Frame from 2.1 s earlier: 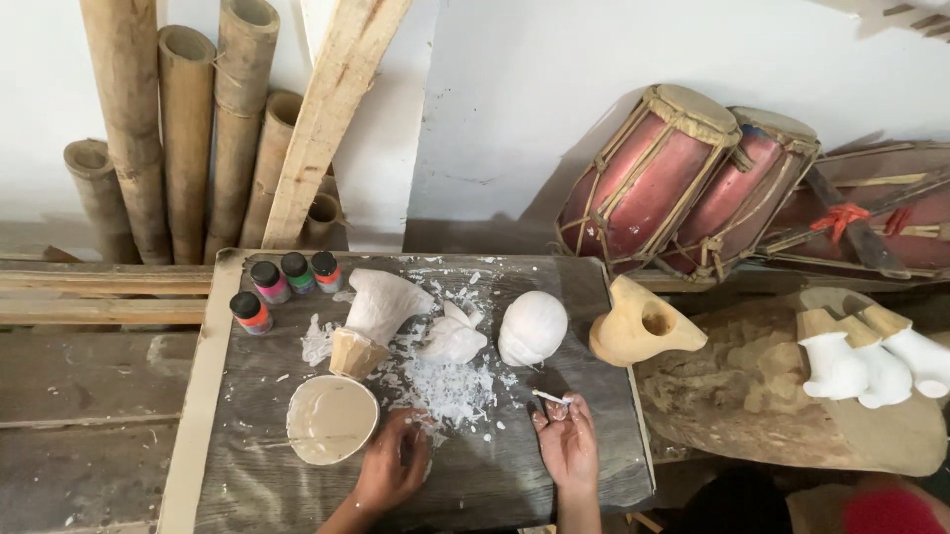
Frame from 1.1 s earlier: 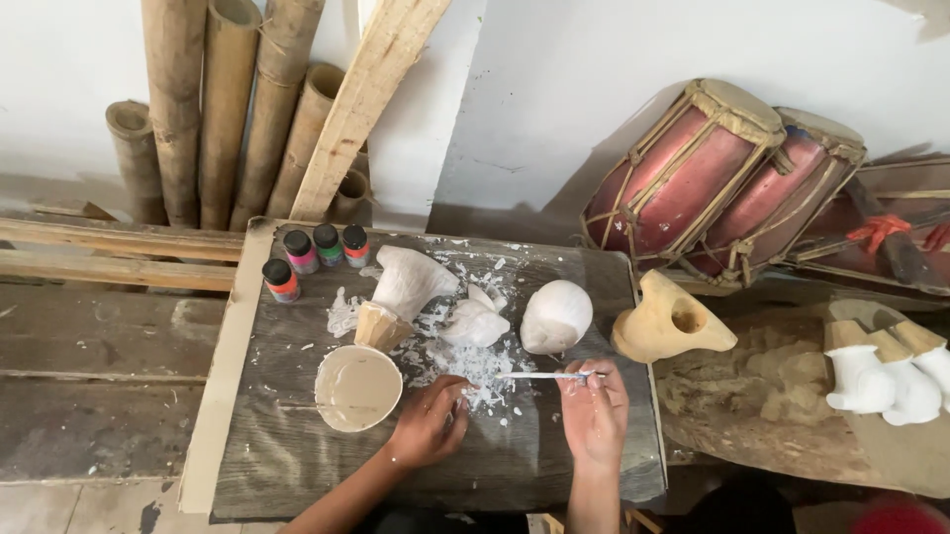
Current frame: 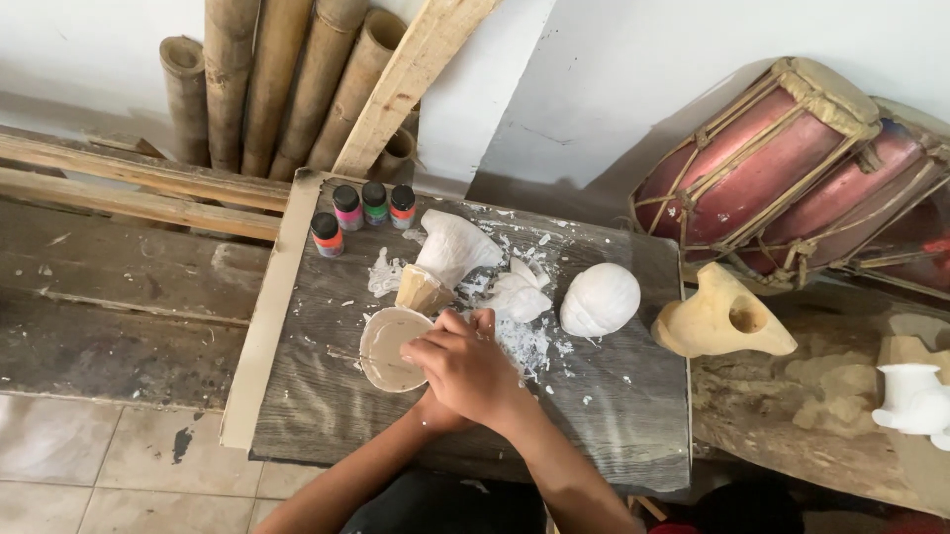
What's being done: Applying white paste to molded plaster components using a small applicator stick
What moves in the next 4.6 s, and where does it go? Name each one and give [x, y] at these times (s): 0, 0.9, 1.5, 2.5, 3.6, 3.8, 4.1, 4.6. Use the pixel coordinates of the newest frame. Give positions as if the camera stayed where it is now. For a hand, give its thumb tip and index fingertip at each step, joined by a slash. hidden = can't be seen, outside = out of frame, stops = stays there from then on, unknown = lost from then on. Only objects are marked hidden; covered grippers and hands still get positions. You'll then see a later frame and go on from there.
thin white applicator stick: hidden [506, 264] [505, 250] [507, 255] [513, 230] [510, 232] [508, 230] [496, 236]
left hand: [457, 325]/[439, 342] [492, 382]/[505, 371] [493, 379]/[507, 365] [495, 378]/[507, 359] [491, 367]/[498, 343] stops
right hand: [428, 351]/[417, 355] [572, 261]/[556, 263] [555, 245]/[546, 244] [554, 243]/[542, 242] [561, 230]/[548, 234] [556, 228]/[542, 230] [554, 229]/[541, 228] [540, 226]/[528, 227]

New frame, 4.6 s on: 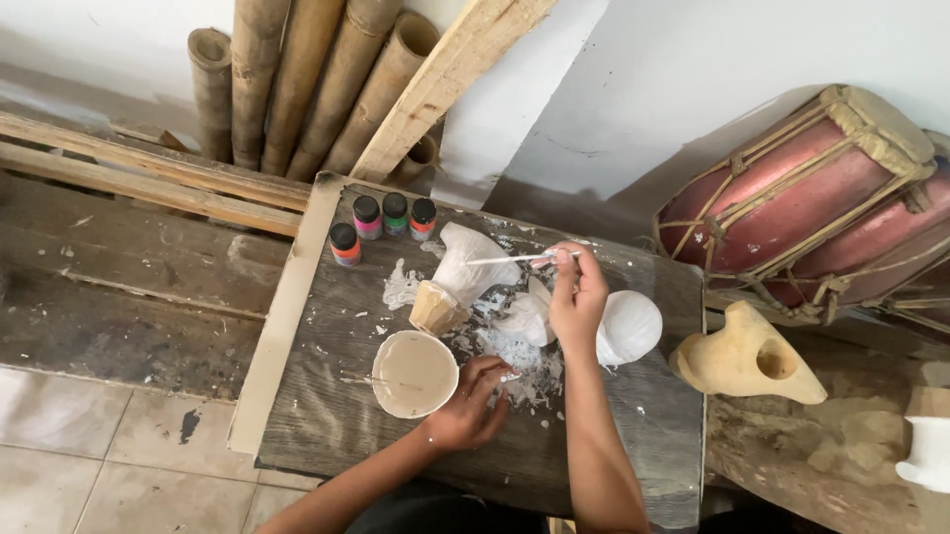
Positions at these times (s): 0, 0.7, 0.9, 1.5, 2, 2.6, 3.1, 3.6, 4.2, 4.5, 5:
thin white applicator stick: [520, 258] [530, 243] [525, 250] [511, 267] [534, 266] [549, 268] [539, 279] [525, 297] [537, 279] [514, 289] [541, 271]
right hand: [567, 252]/[553, 251] [576, 241]/[562, 244] [569, 252]/[556, 249] [549, 269]/[534, 267] [577, 273]/[564, 270] [595, 276]/[579, 275] [590, 278]/[578, 273] [569, 303]/[559, 296] [575, 290]/[564, 281] [560, 292]/[551, 284] [584, 277]/[572, 273]

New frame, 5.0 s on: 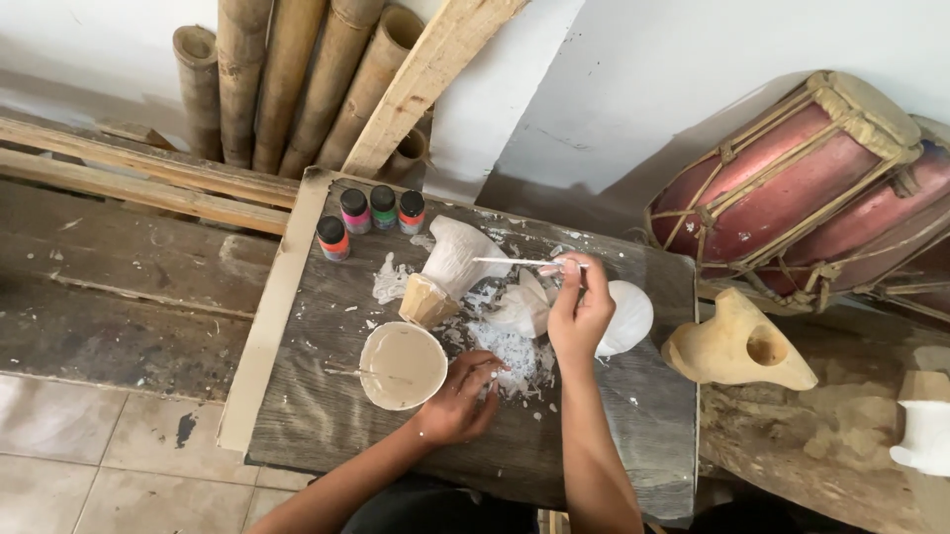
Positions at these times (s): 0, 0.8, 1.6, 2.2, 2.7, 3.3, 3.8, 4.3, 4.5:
thin white applicator stick: [527, 261] [515, 253] [504, 249] [492, 258] [496, 250] [503, 260] [538, 257] [542, 266] [549, 263]
right hand: [570, 266]/[559, 263] [564, 242]/[552, 240] [546, 237]/[533, 237] [532, 244]/[516, 249] [532, 252]/[521, 249] [550, 249]/[536, 251] [579, 264]/[568, 260] [579, 268]/[570, 264] [586, 272]/[578, 266]

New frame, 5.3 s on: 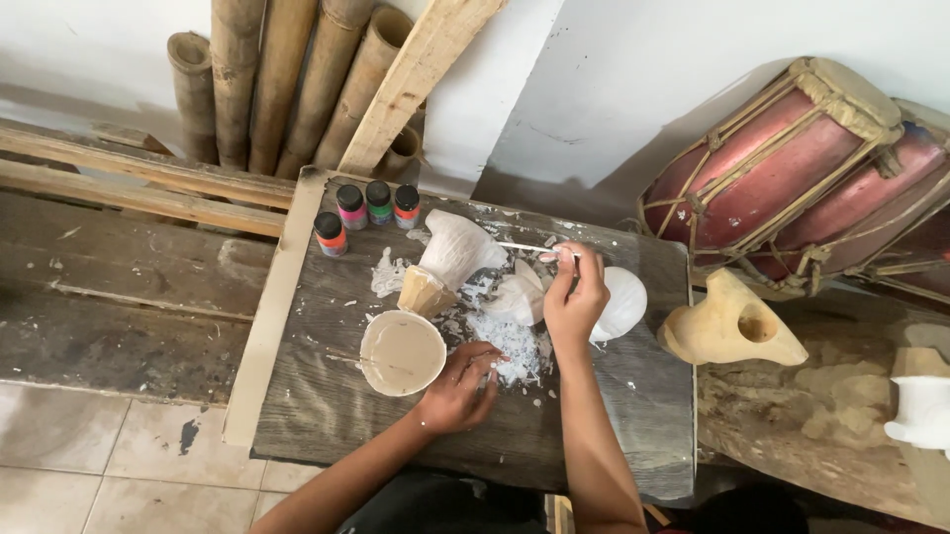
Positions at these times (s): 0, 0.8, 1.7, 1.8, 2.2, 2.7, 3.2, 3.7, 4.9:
thin white applicator stick: [534, 248] [523, 247] [494, 256] [496, 244] [649, 243] [638, 357] [655, 342] [664, 333] [507, 332]
left hand: [495, 371]/[503, 359] [494, 371]/[502, 359] [497, 380]/[512, 364] [498, 384]/[516, 367] [504, 388]/[512, 367] [512, 365]/[521, 351] [523, 370]/[537, 356] [554, 299]/[554, 271] [528, 358]/[513, 361]
right hand: [571, 250]/[560, 247] [563, 248]/[552, 248] [528, 255]/[515, 256] [534, 238]/[522, 239] [704, 262]/[684, 258] [690, 389]/[675, 380] [698, 382]/[690, 383] [719, 380]/[706, 374] [561, 341]/[540, 337]

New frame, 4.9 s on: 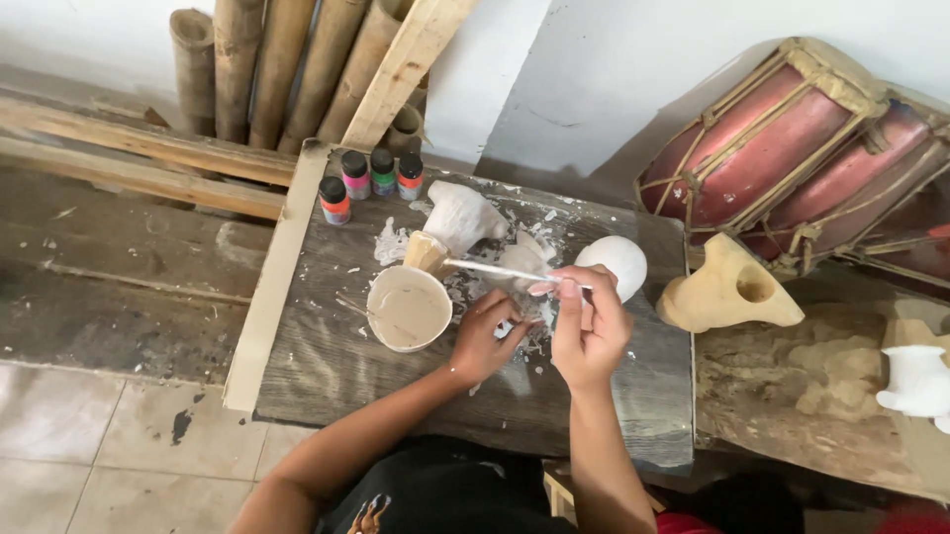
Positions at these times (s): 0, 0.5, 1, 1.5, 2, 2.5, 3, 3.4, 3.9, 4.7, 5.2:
thin white applicator stick: [512, 273] [476, 281] [445, 289] [518, 209] [508, 196] [510, 192] [515, 186] [518, 184] [509, 191] [509, 199] [520, 201]
left hand: [529, 320]/[514, 322] [425, 301]/[418, 299] [514, 313]/[503, 313] [522, 306]/[499, 311] [524, 304]/[499, 311] [524, 304]/[499, 311] [524, 304]/[500, 310] [524, 302]/[499, 308] stops
right hand: [565, 279]/[545, 278] [437, 293]/[427, 292] [483, 269]/[468, 273] [574, 199]/[558, 202] [560, 186]/[544, 186] [559, 183]/[542, 182] [558, 180]/[542, 181] [562, 177]/[546, 178] [552, 184]/[535, 188] [552, 195]/[536, 197] [565, 198]/[549, 199]

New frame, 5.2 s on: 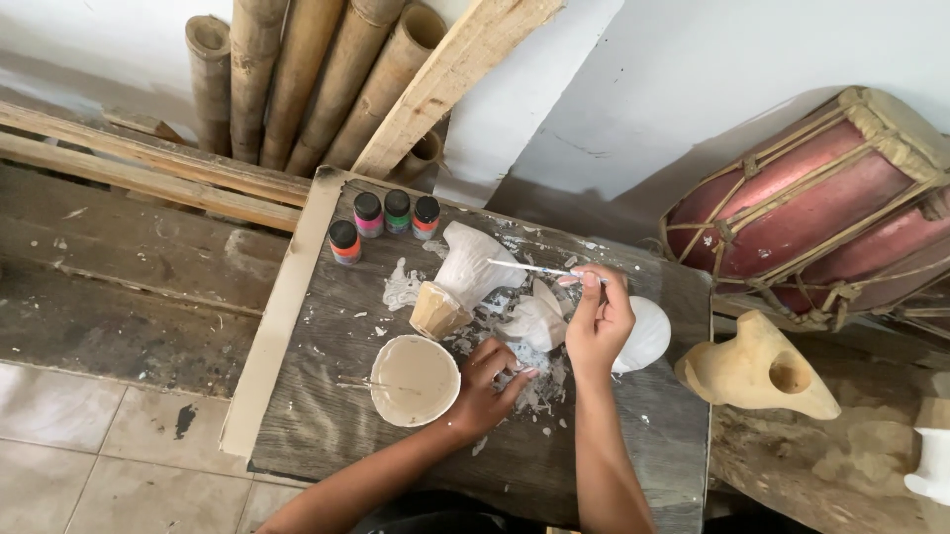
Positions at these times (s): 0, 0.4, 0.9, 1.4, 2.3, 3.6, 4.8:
thin white applicator stick: [542, 268] [543, 260] [526, 276] [497, 297] [509, 270] [508, 248] [488, 264]
left hand: [532, 366]/[512, 373] [527, 365]/[510, 372] [518, 356]/[508, 373] [504, 356]/[510, 374] stops
right hand: [591, 272]/[574, 270] [595, 266]/[580, 263] [569, 281]/[551, 284] [533, 301]/[514, 305] [551, 277]/[528, 282] [548, 262]/[525, 257] [527, 264]/[509, 265]

